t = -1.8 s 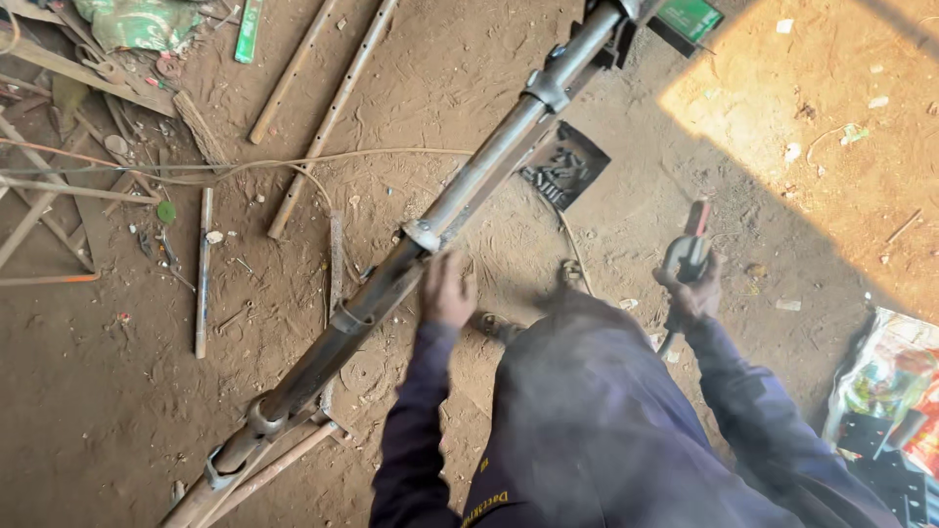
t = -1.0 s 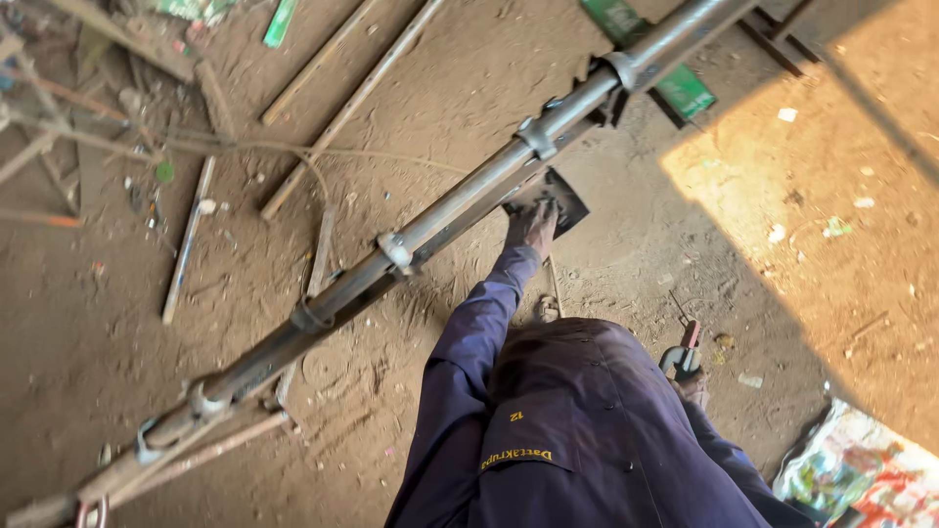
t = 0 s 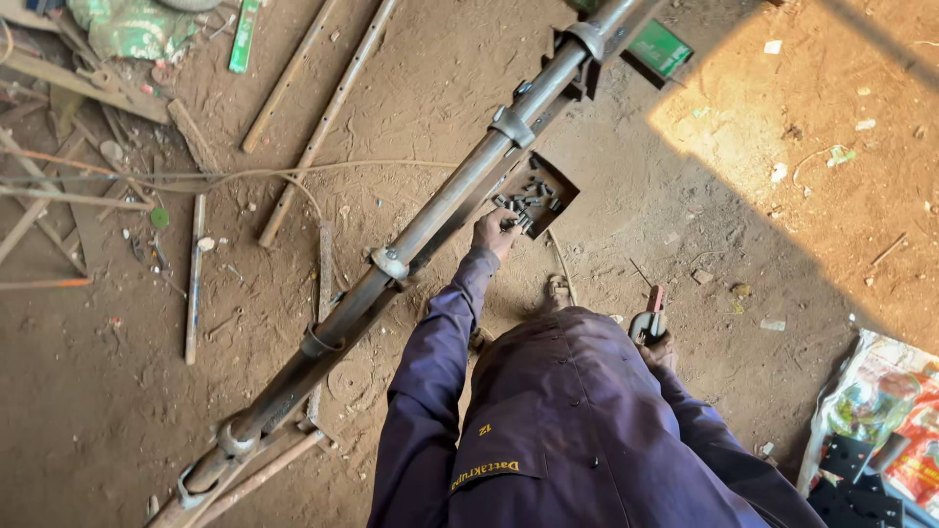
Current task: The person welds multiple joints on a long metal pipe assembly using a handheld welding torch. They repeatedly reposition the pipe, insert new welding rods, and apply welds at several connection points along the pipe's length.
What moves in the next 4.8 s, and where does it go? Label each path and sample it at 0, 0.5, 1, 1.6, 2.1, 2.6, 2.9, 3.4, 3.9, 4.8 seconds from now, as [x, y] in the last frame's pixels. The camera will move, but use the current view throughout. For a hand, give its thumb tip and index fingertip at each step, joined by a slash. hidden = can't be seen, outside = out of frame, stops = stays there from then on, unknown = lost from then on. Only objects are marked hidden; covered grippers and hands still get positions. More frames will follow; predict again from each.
welding electrode holder with rod: [650, 323] [673, 330] [676, 314] [671, 310] [660, 307] [628, 305] [606, 308] [610, 332] [620, 339] [567, 292]
small metal lug: hidden hidden hidden [531, 206] [525, 228] [358, 321] [323, 311] [332, 305] [335, 301] [324, 311]
left hand: [522, 224]/[521, 216] [549, 222]/[539, 210] [543, 210]/[534, 207] [530, 221]/[528, 227] [541, 229]/[533, 228] [376, 311]/[375, 312] [340, 303]/[338, 304] [349, 301]/[346, 299] [357, 294]/[353, 294] [316, 366]/[283, 370]
right hand: [614, 324]/[638, 307] [640, 328]/[686, 310] [638, 322]/[682, 305] [633, 320]/[680, 302] [625, 318]/[665, 300] [597, 323]/[635, 295] [576, 329]/[620, 296] [580, 342]/[601, 335] [582, 354]/[630, 333] [560, 340]/[570, 259]

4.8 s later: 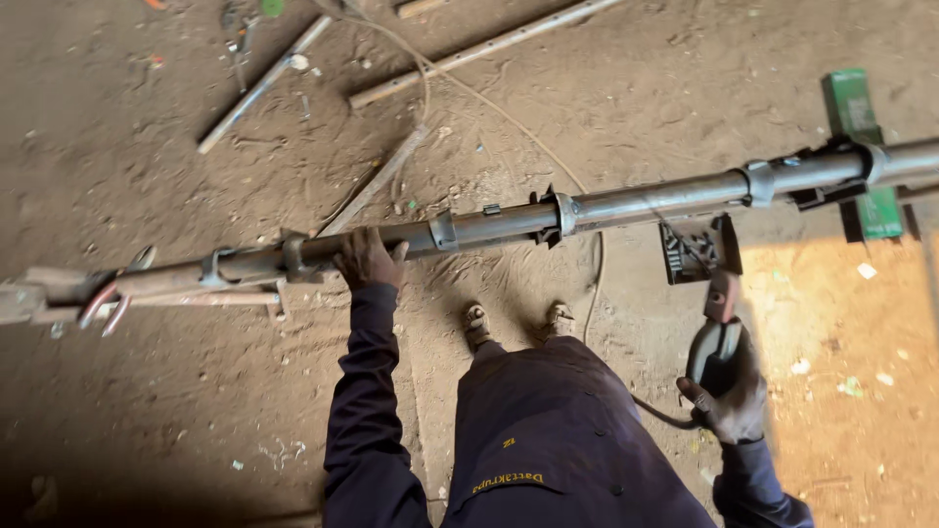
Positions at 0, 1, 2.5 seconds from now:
welding electrode holder with rod: [717, 349] [613, 279] [616, 277]
right hand: [681, 383]/[739, 325] [612, 331]/[626, 244] [607, 330]/[634, 245]

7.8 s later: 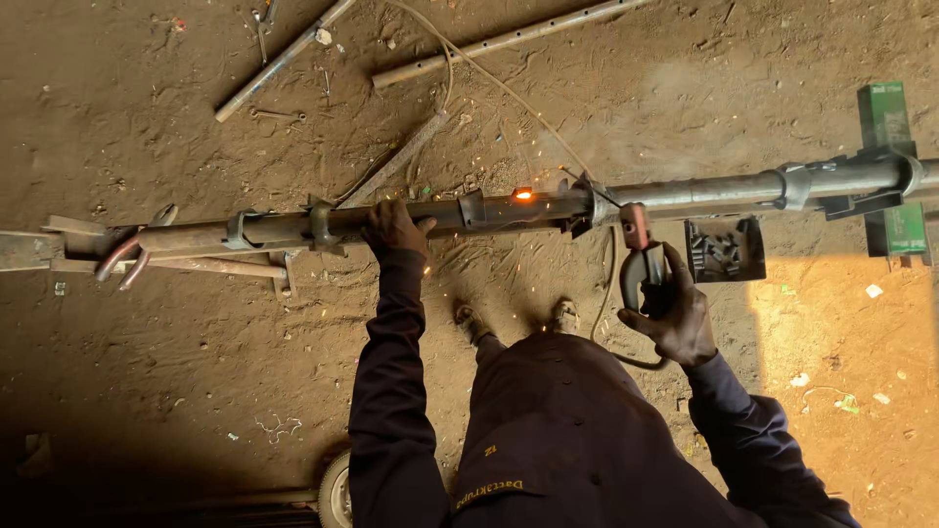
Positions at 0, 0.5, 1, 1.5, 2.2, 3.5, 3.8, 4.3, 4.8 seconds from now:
welding electrode holder with rod: [646, 273] [661, 278] [651, 305] [637, 308] [635, 311] [452, 376] [430, 366] [416, 359] [410, 356]
sliding metal collar: [472, 211] [472, 211] [472, 211] [493, 214] [545, 223] stops
left hand: [433, 221]/[398, 200] [439, 220]/[404, 198] [451, 223]/[420, 201] [487, 229]/[486, 183] [425, 233]/[429, 207] [374, 250]/[377, 211] [375, 247]/[377, 210] [371, 243]/[370, 212] [370, 244]/[368, 213]
right hand: [621, 314]/[671, 247] [656, 316]/[699, 258] [642, 336]/[641, 332] [630, 342]/[635, 329] [629, 347]/[629, 338] [442, 412]/[465, 390] [424, 400]/[446, 377] [409, 393]/[431, 373] [403, 388]/[423, 366]

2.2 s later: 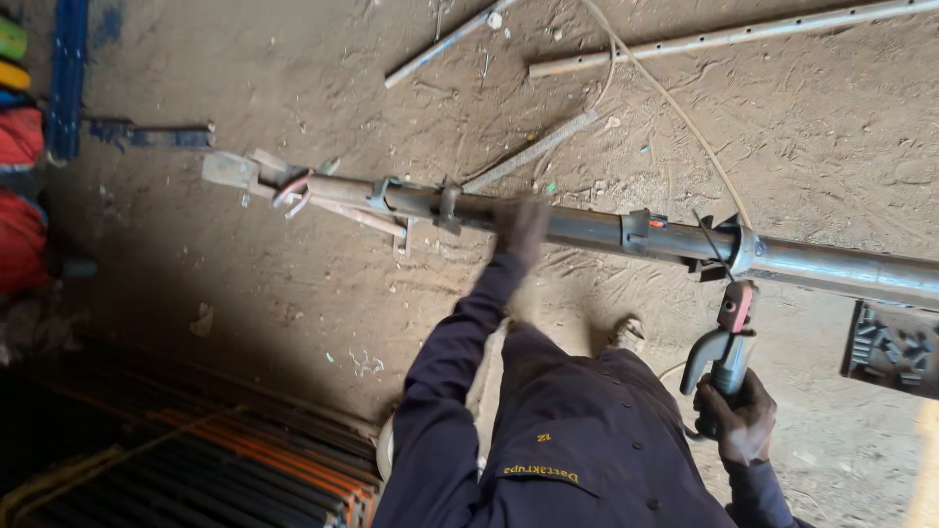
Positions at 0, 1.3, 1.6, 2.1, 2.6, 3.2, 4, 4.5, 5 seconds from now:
welding electrode holder with rod: [725, 353] [522, 356] [505, 339] [495, 330] [491, 325] [488, 323] [484, 323] [484, 323] [503, 334]
left hand: [534, 221]/[544, 198] [485, 225]/[498, 191] [487, 223]/[498, 191] [484, 218]/[491, 191] [484, 219]/[489, 191] [482, 221]/[487, 193] [475, 225]/[482, 190] [475, 224]/[482, 185] [476, 222]/[484, 194]
right hand: [706, 386]/[709, 378] [504, 383]/[530, 372] [492, 367]/[517, 354] [481, 356]/[504, 346] [476, 350]/[499, 338] [474, 347]/[497, 337] [470, 347]/[486, 335] [471, 346]/[486, 338] [487, 359]/[510, 350]

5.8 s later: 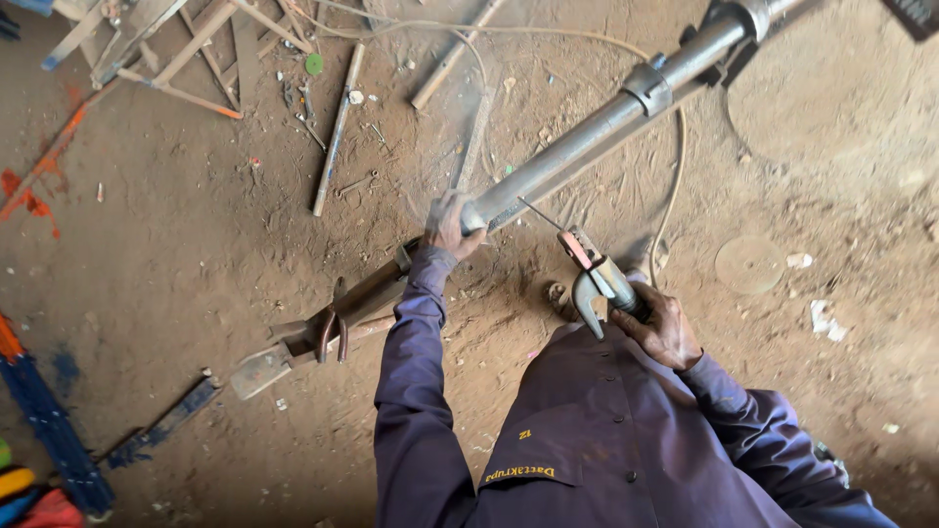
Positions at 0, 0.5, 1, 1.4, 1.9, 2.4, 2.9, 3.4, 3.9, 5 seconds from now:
welding electrode holder with rod: [602, 282] [570, 278] [559, 276] [557, 276] [555, 275] [553, 277] [550, 279] [553, 278] [553, 278] [584, 254]
left hand: [482, 231]/[471, 199] [400, 284]/[372, 258] [416, 288]/[369, 262] [417, 288]/[369, 261] [417, 288]/[370, 262] [399, 273]/[367, 256] [406, 277]/[372, 263] [426, 276]/[369, 264] [416, 281]/[370, 263] [422, 283]/[367, 260]
right hand: [617, 314]/[621, 297] [587, 308]/[590, 283] [573, 304]/[577, 277] [571, 302]/[578, 275] [568, 301]/[576, 275] [567, 305]/[572, 276] [568, 308]/[561, 287] [567, 307]/[564, 285] [568, 306]/[569, 283] [592, 283]/[598, 260]

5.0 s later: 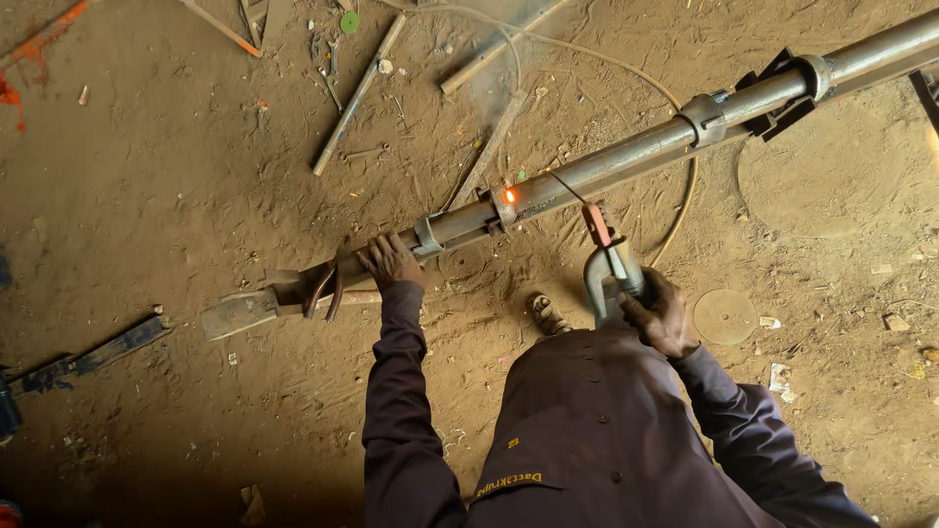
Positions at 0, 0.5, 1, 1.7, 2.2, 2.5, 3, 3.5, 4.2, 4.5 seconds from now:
welding electrode holder with rod: [616, 268] [621, 247] [614, 174] [572, 150] [565, 156] [565, 157] [566, 159] [568, 152] [679, 207] [764, 269]
long steel pipe assembly: [835, 69] [832, 47] [816, 70] [784, 70] hidden hidden hidden [825, 80] stops
left hand: [436, 265]/[387, 229] [397, 269]/[364, 235] [385, 284]/[357, 256] [384, 311]/[350, 279] [377, 300]/[354, 279] [377, 298]/[354, 278] [381, 299]/[357, 279] [387, 278]/[357, 258] [433, 263]/[404, 220] [415, 269]/[400, 227]
right hand: [620, 298]/[627, 277] [633, 277]/[638, 246] [629, 229]/[623, 146] [587, 162]/[570, 141] [586, 168]/[565, 148] [581, 168]/[564, 151] [584, 168]/[568, 149] [589, 170]/[563, 147] [663, 259]/[692, 202] [724, 306]/[799, 264]

